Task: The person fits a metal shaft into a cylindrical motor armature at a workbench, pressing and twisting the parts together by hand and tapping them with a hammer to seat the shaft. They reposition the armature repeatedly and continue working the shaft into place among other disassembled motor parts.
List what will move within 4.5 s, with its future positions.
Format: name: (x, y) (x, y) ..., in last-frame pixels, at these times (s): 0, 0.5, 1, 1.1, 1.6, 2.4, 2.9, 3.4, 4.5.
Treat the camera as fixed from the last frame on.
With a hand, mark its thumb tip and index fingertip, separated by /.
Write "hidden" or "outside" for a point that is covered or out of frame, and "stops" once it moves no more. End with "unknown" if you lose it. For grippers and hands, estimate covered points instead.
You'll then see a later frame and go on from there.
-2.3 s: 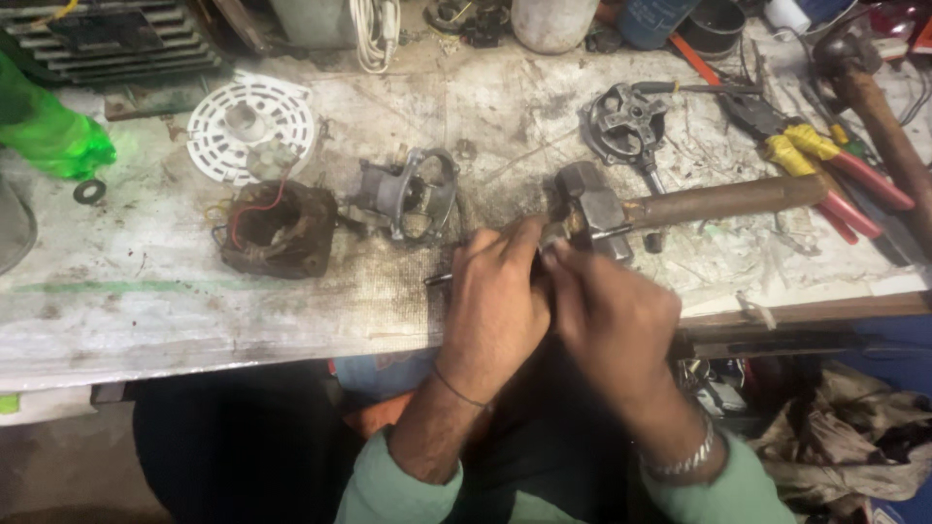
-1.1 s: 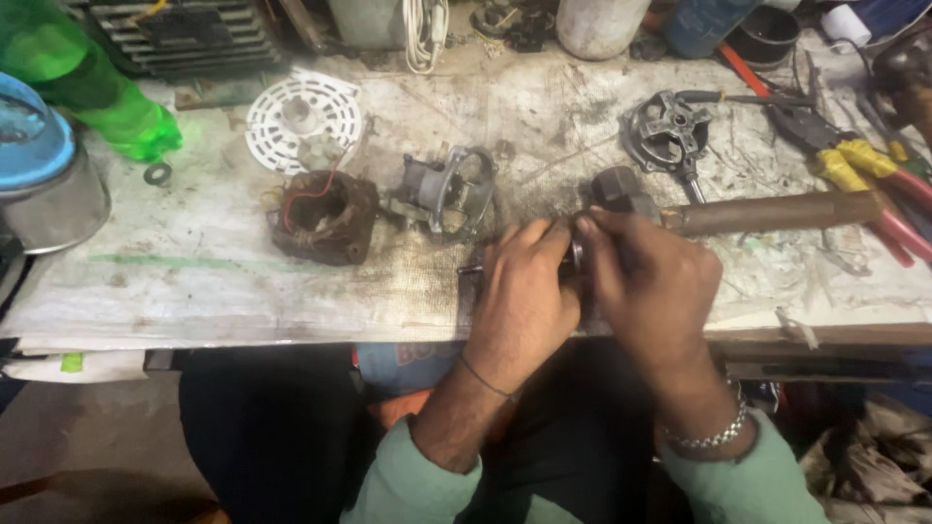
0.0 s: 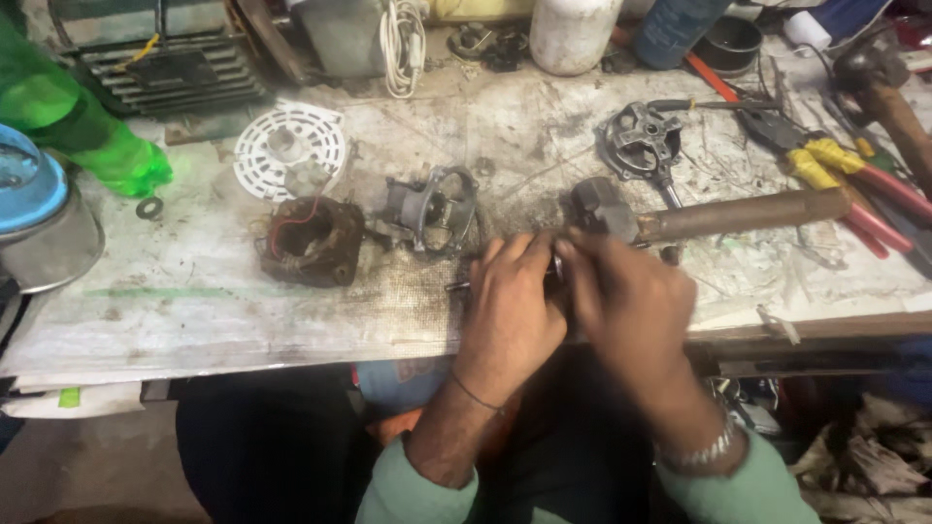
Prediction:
dark sandpaper piece: hidden hidden hidden (579, 283) (625, 277) (745, 256) (713, 249) (654, 269) (638, 250)
left hand: (551, 285)/(554, 233) (548, 291)/(552, 243) (547, 288)/(554, 232) (548, 291)/(555, 232) (576, 291)/(552, 228) (568, 292)/(564, 229) (561, 292)/(560, 230) (567, 285)/(561, 228) (576, 295)/(567, 234)
right hand: (564, 251)/(575, 240) (564, 242)/(576, 231) (563, 255)/(574, 241) (563, 271)/(576, 256) (628, 288)/(637, 271) (771, 248)/(789, 204) (739, 244)/(743, 212) (678, 293)/(649, 257) (616, 255)/(620, 231)

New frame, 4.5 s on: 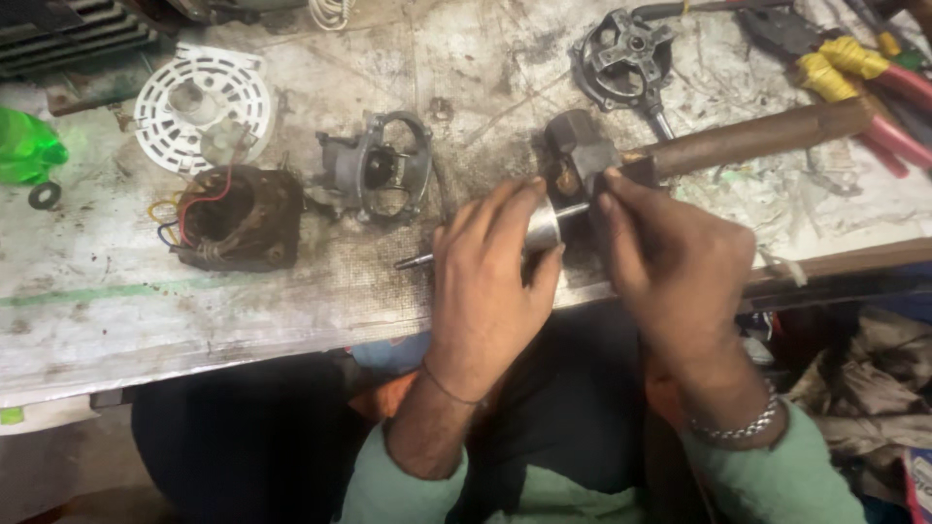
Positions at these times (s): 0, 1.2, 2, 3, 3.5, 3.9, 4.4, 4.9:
dark sandpaper piece: (623, 196) (574, 228) (585, 207) (577, 218) (573, 208) (563, 204) (567, 197) (578, 202)
left hand: (553, 254)/(538, 185) (549, 250)/(540, 205) (556, 239)/(534, 179) (557, 246)/(533, 180) (564, 229)/(533, 182) (555, 228)/(531, 181) (546, 250)/(534, 190) (550, 237)/(531, 178)
right hand: (598, 204)/(601, 175) (574, 215)/(576, 187) (584, 200)/(587, 180) (574, 204)/(579, 183) (577, 202)/(580, 183) (575, 207)/(577, 192) (571, 197)/(580, 183) (576, 192)/(584, 175)

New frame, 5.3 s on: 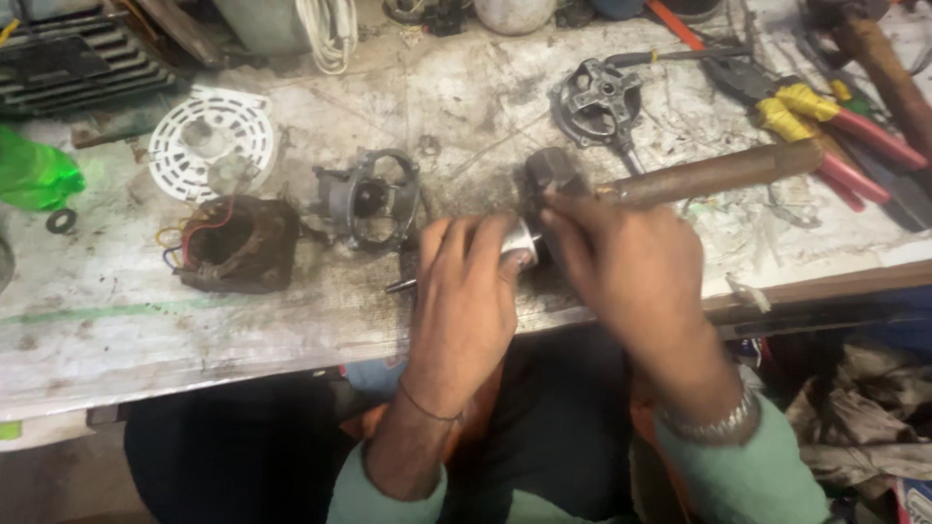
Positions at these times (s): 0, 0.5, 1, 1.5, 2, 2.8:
dark sandpaper piece: (556, 215) (553, 240) (558, 246) (549, 248) (548, 221) (553, 250)
left hand: (519, 257)/(511, 214) (526, 275)/(505, 214) (528, 264)/(508, 207) (523, 253)/(513, 214) (524, 281)/(513, 215) (528, 266)/(512, 215)
right hand: (553, 226)/(559, 212) (556, 232)/(558, 212) (564, 242)/(574, 230) (546, 237)/(549, 219) (546, 234)/(550, 212) (554, 255)/(556, 235)

